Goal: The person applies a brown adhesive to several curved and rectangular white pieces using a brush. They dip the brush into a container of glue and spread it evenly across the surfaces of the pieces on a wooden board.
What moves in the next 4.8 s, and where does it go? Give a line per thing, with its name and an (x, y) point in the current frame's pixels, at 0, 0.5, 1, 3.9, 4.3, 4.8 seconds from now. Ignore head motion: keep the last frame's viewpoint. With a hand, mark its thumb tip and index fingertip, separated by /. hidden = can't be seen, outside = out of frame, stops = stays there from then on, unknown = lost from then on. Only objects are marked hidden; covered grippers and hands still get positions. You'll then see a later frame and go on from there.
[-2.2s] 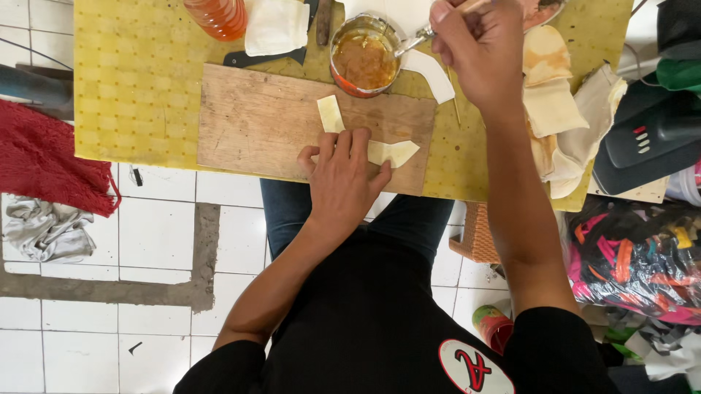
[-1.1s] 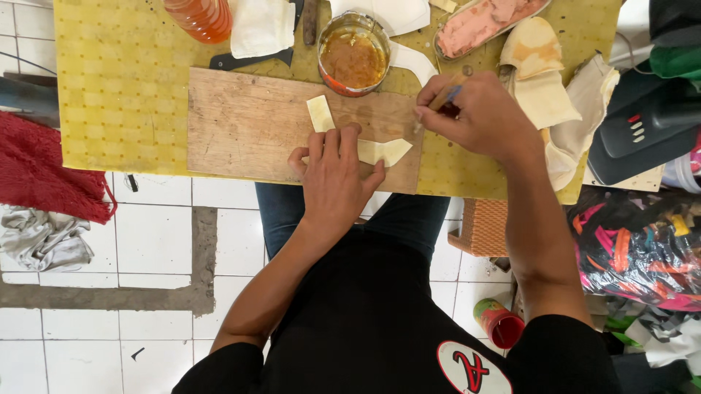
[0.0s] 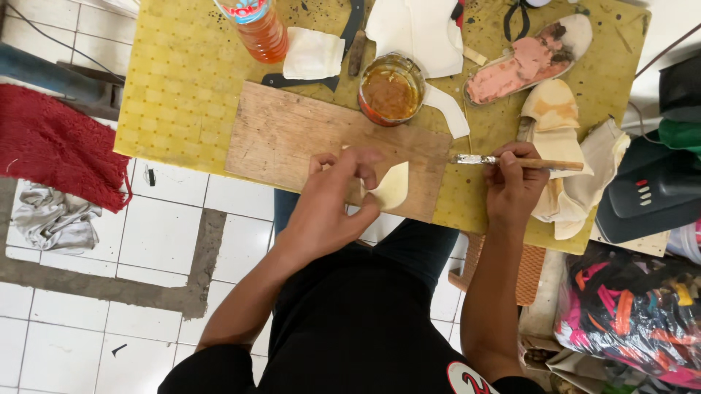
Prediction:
wooden-handled glue brush: (515, 162) (494, 161) (502, 166) hidden (524, 189) (443, 81)
curved white strip: (375, 184) (184, 75) (198, 89) stops
curved white strip: (448, 106) (448, 106) (448, 106) (331, 142) (352, 164) (349, 161)
left hand: (365, 203)/(378, 160) (171, 97)/(122, 60) (253, 74)/(257, 63) (369, 156)/(363, 154) (399, 188)/(393, 170) (325, 158)/(316, 139)
right hand: (507, 152)/(504, 156) (479, 155)/(479, 159) (496, 159)/(489, 154) outside (552, 203)/(520, 169) (437, 72)/(430, 71)

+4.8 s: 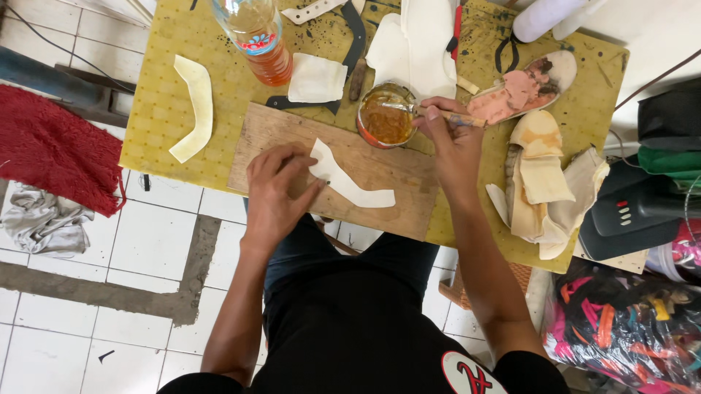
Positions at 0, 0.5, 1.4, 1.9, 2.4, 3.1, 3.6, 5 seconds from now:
wooden-handled glue brush: (436, 114) (398, 120) (440, 111) (429, 136) (397, 148) (343, 151) (343, 127) (338, 146)
curved white strip: (345, 184) (330, 191) (325, 177) stops
left hand: (323, 180)/(315, 162) (322, 187)/(316, 169) (299, 167)/(302, 163) (265, 147)/(280, 129) (297, 172)/(304, 156) (297, 130)/(276, 133) stops
right hand: (430, 106)/(425, 103) (385, 118)/(386, 118) (434, 93)/(425, 114) (438, 119)/(426, 126) (407, 139)/(399, 137) (340, 147)/(336, 155) (339, 124)/(337, 133) (330, 152)/(324, 146)

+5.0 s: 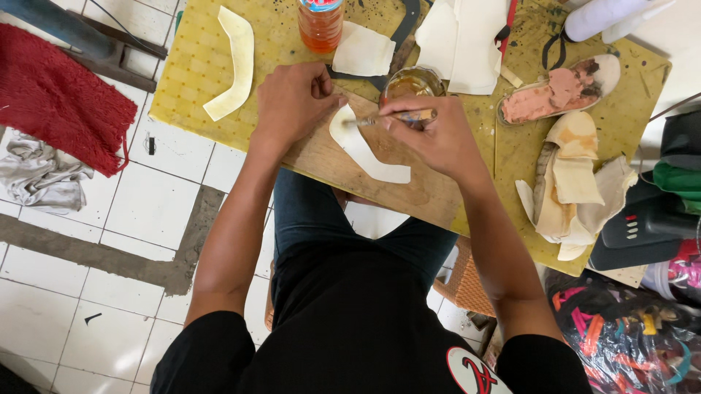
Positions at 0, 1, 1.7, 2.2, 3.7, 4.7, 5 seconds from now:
wooden-handled glue brush: (390, 118) (442, 94) (473, 93) (439, 117) (384, 94) (404, 93) (405, 106)
left hand: (339, 98)/(323, 98) (339, 99)/(322, 97) (340, 100)/(324, 97) (340, 100)/(323, 96) (326, 122)/(329, 98) (327, 120)/(342, 106) (327, 120)/(341, 105)
right hand: (381, 124)/(375, 117) (444, 93)/(430, 95) (479, 86)/(461, 94) (436, 108)/(426, 116) (376, 97)/(369, 95) (393, 91)/(389, 97) (393, 102)/(391, 108)

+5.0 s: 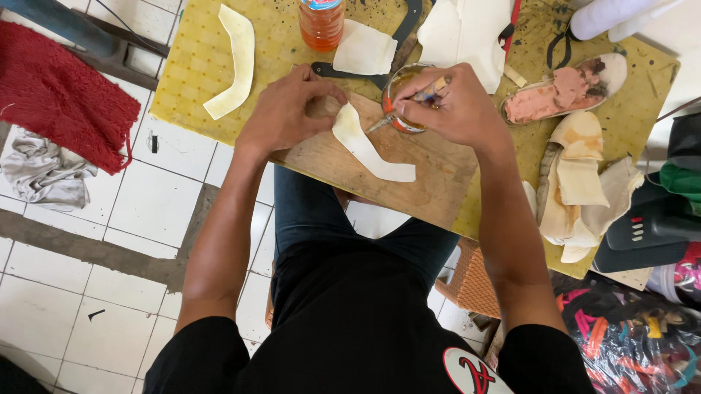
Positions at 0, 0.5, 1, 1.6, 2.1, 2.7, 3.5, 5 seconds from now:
wooden-handled glue brush: (407, 105) (401, 108) (459, 95) (509, 70) (424, 125) (402, 129) (407, 135) (410, 153)
left hand: (330, 119)/(344, 104) (332, 120)/(345, 103) (330, 131)/(345, 102) (332, 128)/(342, 116) (334, 137)/(343, 116) (334, 137)/(342, 117) (334, 138)/(342, 118) (346, 143)/(344, 119)
right hand: (396, 101)/(393, 107) (390, 110)/(385, 104) (449, 98)/(440, 92) (517, 49)/(497, 69) (421, 117)/(416, 121) (394, 128)/(391, 132) (395, 137)/(395, 136) (398, 154)/(397, 157)

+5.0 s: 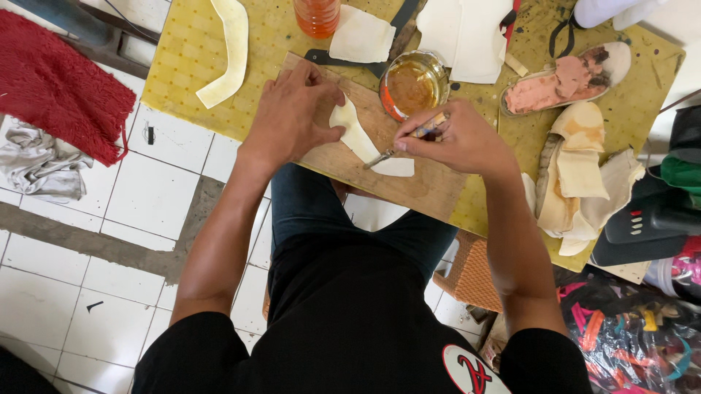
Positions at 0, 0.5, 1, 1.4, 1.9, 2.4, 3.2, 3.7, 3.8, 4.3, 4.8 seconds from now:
wooden-handled glue brush: (406, 142) (425, 147) (481, 80) (484, 63) (447, 123) (421, 128) (436, 148) (481, 80) (474, 88) (465, 115) (421, 118)
left hand: (342, 132)/(339, 107) (343, 152)/(340, 105) (336, 149)/(339, 107) (343, 143)/(341, 110) (351, 143)/(342, 109) (351, 144)/(342, 107) (351, 144)/(342, 108) (352, 148)/(342, 108) (353, 148)/(341, 106) (349, 153)/(340, 108) (349, 153)/(339, 109)
right hand: (394, 143)/(393, 146) (413, 148)/(416, 152) (471, 78)/(459, 86) (478, 61)/(463, 67) (439, 116)/(433, 123) (409, 130)/(405, 127) (421, 151)/(419, 154) (469, 72)/(460, 73) (461, 84)/(455, 91) (461, 98)/(461, 108) (408, 116)/(409, 119)

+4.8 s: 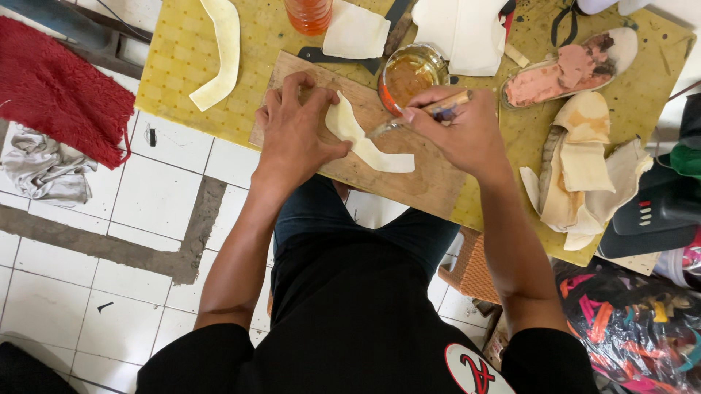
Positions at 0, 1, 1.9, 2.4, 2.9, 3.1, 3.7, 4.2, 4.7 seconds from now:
wooden-handled glue brush: (416, 116) (438, 124) (460, 57) (492, 80) (453, 126) (435, 136) (452, 128) (455, 127) (474, 58)
left hand: (345, 153)/(334, 107) (347, 148)/(337, 103) (362, 159)/(339, 91) (369, 162)/(348, 92) (369, 161)/(348, 91) (369, 160)/(348, 90) (370, 162)/(349, 92) (369, 162)/(349, 92) (367, 151)/(349, 90)
right hand: (403, 114)/(404, 117) (429, 122)/(428, 127) (444, 61)/(443, 68) (486, 67)/(479, 83) (438, 123)/(440, 131) (424, 136)/(423, 143) (438, 130)/(435, 134) (442, 128)/(447, 140) (465, 51)/(460, 64)

